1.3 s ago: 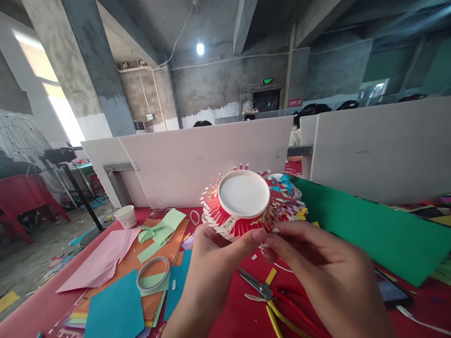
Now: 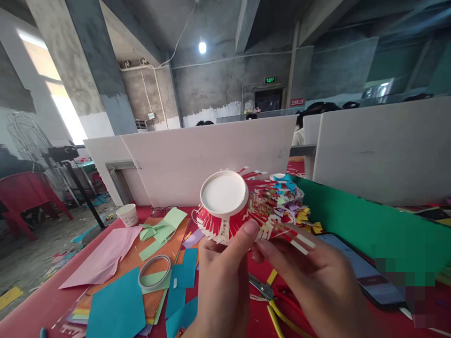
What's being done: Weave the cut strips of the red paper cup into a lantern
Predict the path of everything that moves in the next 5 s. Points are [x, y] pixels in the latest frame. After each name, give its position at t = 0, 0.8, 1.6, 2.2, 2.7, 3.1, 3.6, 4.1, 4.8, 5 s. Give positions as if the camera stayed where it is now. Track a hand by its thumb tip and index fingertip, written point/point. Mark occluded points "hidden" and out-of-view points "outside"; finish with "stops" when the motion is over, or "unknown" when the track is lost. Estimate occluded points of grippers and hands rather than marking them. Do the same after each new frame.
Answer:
red paper cup cut into strips: [228, 207] [228, 208] [234, 210] [228, 206] [231, 206] [234, 207] [242, 210] [242, 210] [245, 212] [245, 214]
left hand: [256, 218]/[260, 233] [251, 216]/[250, 213] [257, 215]/[261, 218] [258, 217]/[258, 222] [263, 221]/[262, 241] [262, 219]/[264, 248] [265, 224]/[261, 224] [261, 225]/[262, 232] [265, 229]/[262, 234] [269, 246]/[265, 240]
right hand: [253, 241]/[251, 234] [262, 253]/[258, 229] [251, 252]/[274, 276] [258, 243]/[264, 261] [255, 243]/[264, 243] [255, 242]/[261, 228] [280, 228]/[275, 227] [280, 242]/[280, 231] [271, 237]/[281, 232] [274, 234]/[286, 223]

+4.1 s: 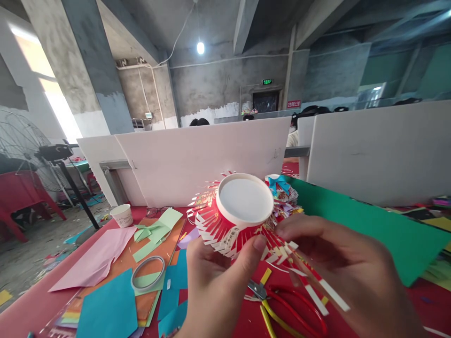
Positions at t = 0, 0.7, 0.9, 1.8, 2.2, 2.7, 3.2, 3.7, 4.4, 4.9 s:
red paper cup cut into strips: [241, 215] [244, 217] [244, 219] [249, 211] [247, 208] [249, 198] [245, 203] stops
left hand: [262, 231]/[263, 239] [266, 235]/[263, 241] [271, 255]/[266, 249] [257, 250]/[272, 247] [262, 241]/[270, 240] [268, 231]/[274, 231] [277, 232]/[279, 244] [279, 232]/[274, 250] [282, 239]/[284, 251] [271, 242]/[278, 255]
right hand: [282, 250]/[284, 240] [272, 245]/[285, 240] [276, 241]/[290, 230] [277, 241]/[295, 240] [262, 263]/[276, 241] [269, 236]/[277, 237] [269, 249]/[292, 256] [270, 243]/[285, 266] [267, 262]/[279, 254] [262, 254]/[271, 241]

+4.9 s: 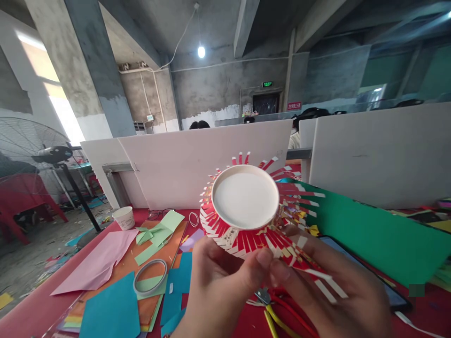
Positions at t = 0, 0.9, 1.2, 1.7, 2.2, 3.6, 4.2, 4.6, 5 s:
red paper cup cut into strips: [247, 209] [245, 210] [233, 210] [236, 213] [229, 212] [230, 217] [228, 220] stops
left hand: [271, 244]/[277, 258] [285, 242]/[266, 220] [274, 230]/[243, 195] [280, 232]/[251, 201] [296, 224]/[282, 248] [282, 228]/[244, 202] [273, 228]/[238, 206] [268, 238]/[241, 226] [270, 229]/[246, 219]
right hand: [263, 256]/[271, 244] [277, 258]/[288, 233] [285, 248]/[293, 251] [284, 247]/[293, 243] [273, 235]/[279, 224] [278, 237]/[288, 230] [284, 241]/[287, 233] [280, 236]/[288, 245] [280, 237]/[293, 237]

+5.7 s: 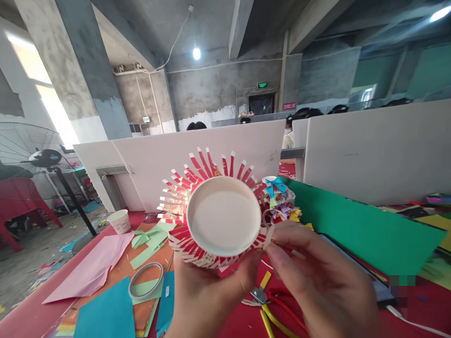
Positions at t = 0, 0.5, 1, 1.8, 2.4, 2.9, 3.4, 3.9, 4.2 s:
red paper cup cut into strips: [218, 216] [236, 202] [235, 207] [240, 205] [234, 203] [219, 212] [215, 211] [209, 211] [228, 223]
left hand: [262, 242]/[243, 208] [257, 251]/[254, 252] [251, 251]/[259, 250] [259, 261]/[254, 246] [247, 247]/[249, 240] [254, 241]/[250, 234] [244, 221]/[224, 190] [235, 228]/[223, 192] [256, 255]/[232, 201]
right hand: [268, 245]/[271, 253] [266, 241]/[264, 238] [253, 244]/[253, 264] [257, 254]/[253, 255] [270, 252]/[268, 250] [274, 261]/[262, 259] [272, 262]/[249, 255] [274, 228]/[273, 216] [272, 251]/[274, 197]

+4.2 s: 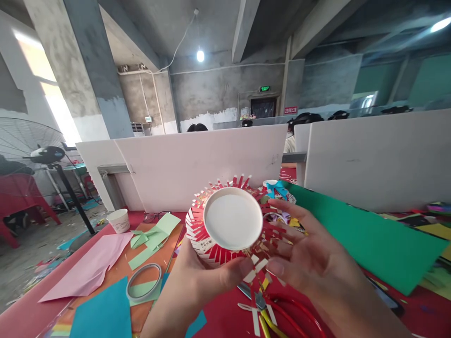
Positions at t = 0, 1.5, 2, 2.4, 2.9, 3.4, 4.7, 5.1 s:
red paper cup cut into strips: [230, 224] [234, 214] [228, 215] [218, 216] [224, 216] [228, 217] [237, 215] [230, 213]
left hand: [255, 253]/[233, 203] [255, 249]/[250, 252] [252, 238]/[252, 231] [244, 230]/[243, 233] [252, 240]/[249, 238] [257, 247]/[250, 251] [250, 259]/[249, 264] [249, 251]/[246, 244]
right hand: [270, 250]/[273, 201] [258, 239]/[277, 207] [263, 254]/[279, 208] [273, 266]/[259, 259] [268, 265]/[254, 262] [258, 248]/[256, 252] [255, 248]/[275, 203] [265, 253]/[278, 246]

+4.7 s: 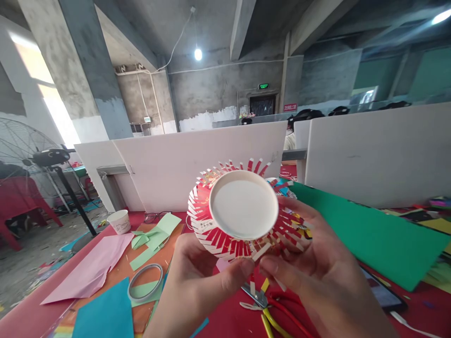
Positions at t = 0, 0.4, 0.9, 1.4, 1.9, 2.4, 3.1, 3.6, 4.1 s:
red paper cup cut into strips: [240, 211] [232, 209] [231, 216] [228, 211] [227, 211] [231, 215] [232, 212] [233, 207] [226, 209]
left hand: [255, 256]/[255, 261] [253, 248]/[250, 241] [254, 240]/[254, 234] [257, 246]/[257, 242] [255, 248]/[253, 240] [258, 249]/[252, 248] [258, 246]/[252, 239] [251, 246]/[252, 242] [247, 245]/[237, 235]
right hand: [260, 245]/[279, 199] [270, 250]/[284, 242] [260, 262]/[267, 272] [266, 251]/[269, 256] [266, 240]/[270, 241] [272, 260]/[266, 260] [265, 248]/[266, 249] [260, 246]/[268, 239] [267, 242]/[269, 241]

